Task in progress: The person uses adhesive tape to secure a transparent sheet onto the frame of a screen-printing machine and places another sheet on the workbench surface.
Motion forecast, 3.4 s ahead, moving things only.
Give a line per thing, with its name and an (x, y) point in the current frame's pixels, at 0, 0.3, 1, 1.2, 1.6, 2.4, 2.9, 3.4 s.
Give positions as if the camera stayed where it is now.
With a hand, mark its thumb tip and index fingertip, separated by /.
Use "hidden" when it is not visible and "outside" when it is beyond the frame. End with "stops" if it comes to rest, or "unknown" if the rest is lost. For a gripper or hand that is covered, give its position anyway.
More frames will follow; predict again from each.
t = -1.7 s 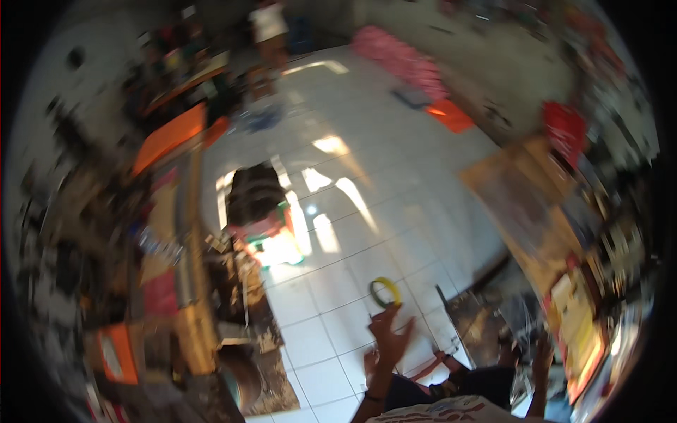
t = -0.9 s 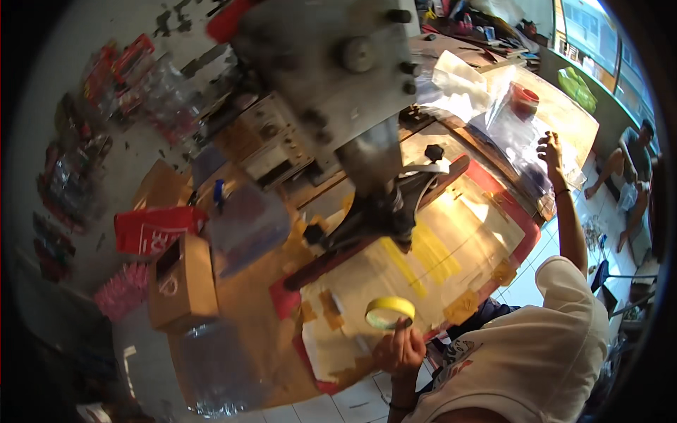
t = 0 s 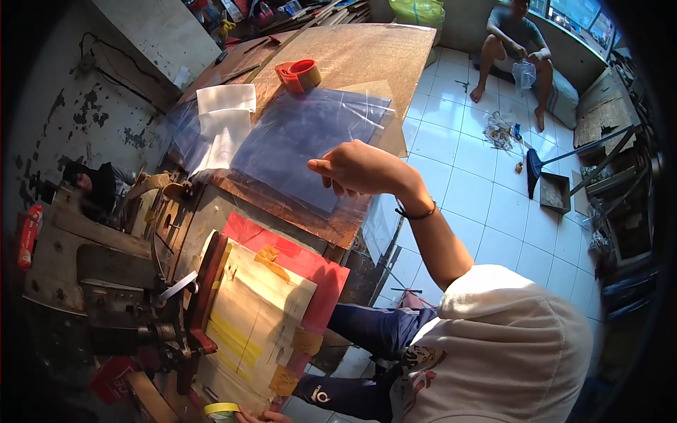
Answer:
yellow tape roll: (221, 411) (217, 409) (218, 395) (220, 390) (219, 337) (229, 327) (235, 327) (235, 324)
left hand: (260, 407)/(240, 405) (255, 405)/(234, 402) (262, 402)/(237, 394) (253, 396)/(242, 392) (244, 348)/(235, 353) (260, 333)/(248, 335) (266, 336)/(252, 329) (257, 329)/(229, 308)
right hand: (312, 167)/(337, 188) (334, 203)/(340, 199) (338, 192)/(350, 191) (333, 186)/(343, 188) (240, 348)/(207, 323) (249, 323)/(237, 311) (248, 317)/(246, 311) (252, 313)/(244, 309)

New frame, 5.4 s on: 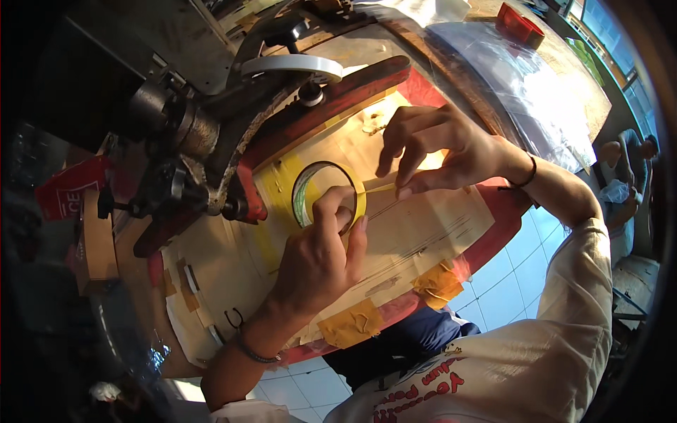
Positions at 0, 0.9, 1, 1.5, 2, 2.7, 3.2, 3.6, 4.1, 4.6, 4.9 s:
yellow tape roll: (329, 197) (334, 202) (333, 201) (332, 202) (334, 197) (324, 197) (312, 207) (317, 216) (323, 217) (325, 220) (329, 206)
left hand: (362, 222)/(351, 196) (365, 231)/(356, 227) (365, 228)/(356, 225) (370, 221)/(354, 235) (372, 211)/(355, 227) (361, 211)/(347, 223) (337, 216)/(326, 227) (358, 234)/(342, 243) (362, 235)/(345, 231) (365, 239)/(347, 240) (357, 230)/(349, 233)
right hand: (403, 194)/(402, 183) (386, 209)/(377, 194) (388, 210)/(377, 196) (388, 214)/(376, 206) (387, 206)/(379, 192) (375, 198)/(364, 183) (357, 218)/(348, 205) (381, 211)/(368, 203) (385, 216)/(378, 176) (384, 224)/(375, 177) (384, 199)/(371, 187)

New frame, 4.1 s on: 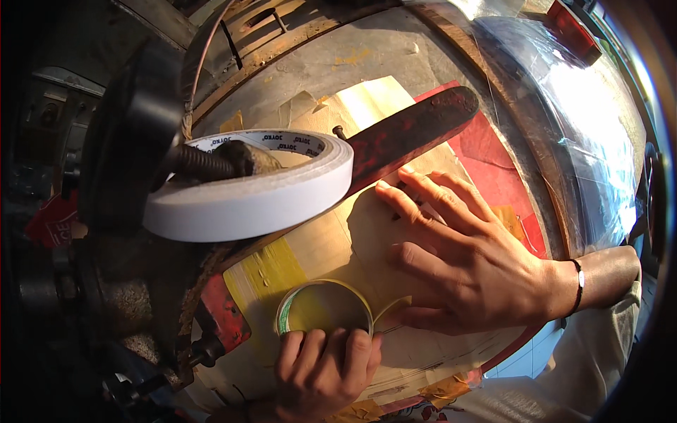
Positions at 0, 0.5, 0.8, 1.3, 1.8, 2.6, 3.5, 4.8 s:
yellow tape roll: (325, 314) (327, 317) (333, 290) (329, 264) (327, 265) (366, 301) (121, 400) (155, 397)
short piece of yellow tape: hidden hidden hidden hidden hidden hidden (414, 186) (495, 16)
left hand: (374, 333)/(353, 327) (376, 336)/(355, 338) (368, 321)/(357, 330) (378, 305)/(361, 310) (378, 300)/(353, 313) (396, 349)/(375, 349) (127, 392)/(127, 390) (388, 169)/(347, 133)
right hand: (404, 313)/(403, 265) (403, 322)/(398, 269) (406, 293)/(392, 283) (396, 294)/(391, 275) (396, 299)/(387, 282) (428, 345)/(414, 350) (424, 188)/(400, 176) (494, 49)/outside

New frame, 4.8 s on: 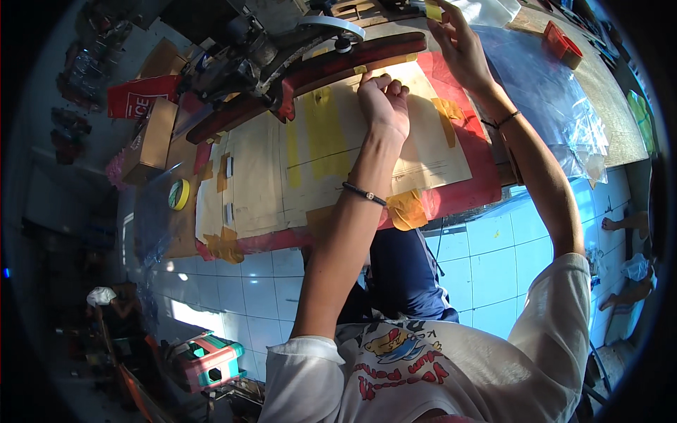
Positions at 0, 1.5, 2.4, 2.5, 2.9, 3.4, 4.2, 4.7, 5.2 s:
short piece of yellow tape: (434, 12) (446, 15) (454, 21) (438, 25) (439, 22) (441, 21) (446, 13) (431, 21) (397, 93)
left hand: (392, 78)/(378, 64) (402, 71)/(394, 77) (410, 82)/(409, 60) (396, 75)/(400, 63) (397, 73)/(387, 65) (397, 77)/(393, 60) (468, 99)/(463, 94) (417, 132)/(404, 107) (398, 122)/(390, 105)
right hand: (432, 24)/outside (446, 28)/(446, 12) (448, 29)/(445, 16) (443, 29)/(442, 18) (439, 26)/(438, 17) (441, 30)/(441, 16) (450, 21)/(450, 11) (438, 30)/(435, 17) (408, 93)/(392, 61)

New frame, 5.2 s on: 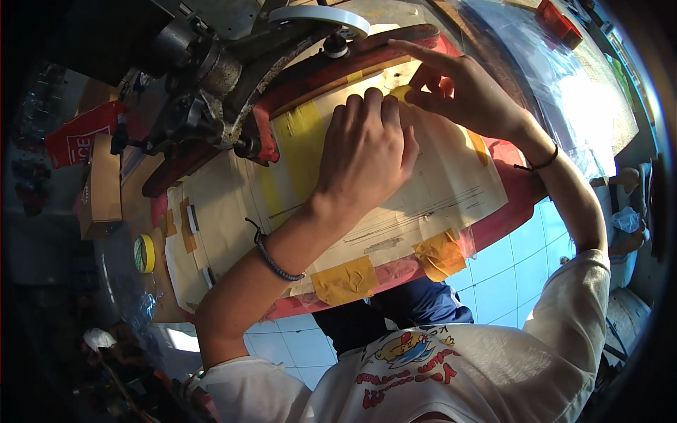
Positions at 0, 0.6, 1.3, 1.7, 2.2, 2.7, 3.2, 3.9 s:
short piece of yellow tape: (401, 94) (395, 89) (397, 92) (388, 77) (382, 71) (380, 69) (380, 72) (382, 74)
left hand: (405, 133)/(392, 110) (391, 122)/(393, 104) (389, 114)/(389, 104) (384, 112)/(367, 93) (386, 110)/(367, 108) (390, 112)/(370, 116) stops
right hand: (415, 94)/(392, 51) (406, 91)/(421, 89) (416, 105)/(411, 87) (413, 89)/(401, 74) (403, 79)/(395, 65) (401, 77)/(394, 66) (401, 78)/(394, 68) (403, 82)/(396, 71)

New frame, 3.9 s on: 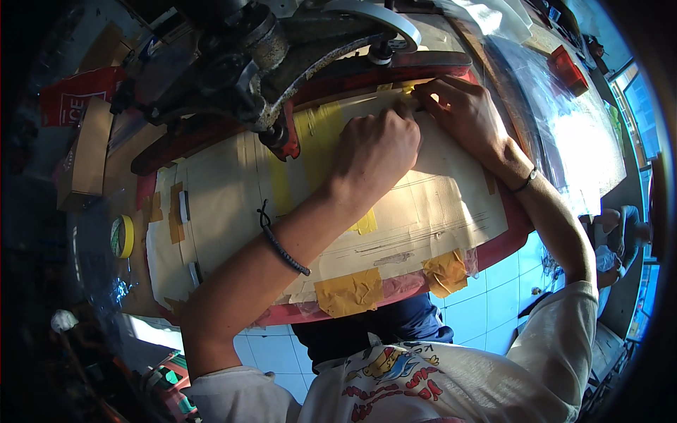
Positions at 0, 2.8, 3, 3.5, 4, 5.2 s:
yellow tape roll: (123, 236) (123, 236) (123, 236) (123, 235) (147, 112) (159, 112)
short piece of yellow tape: (407, 90) (424, 101) stops

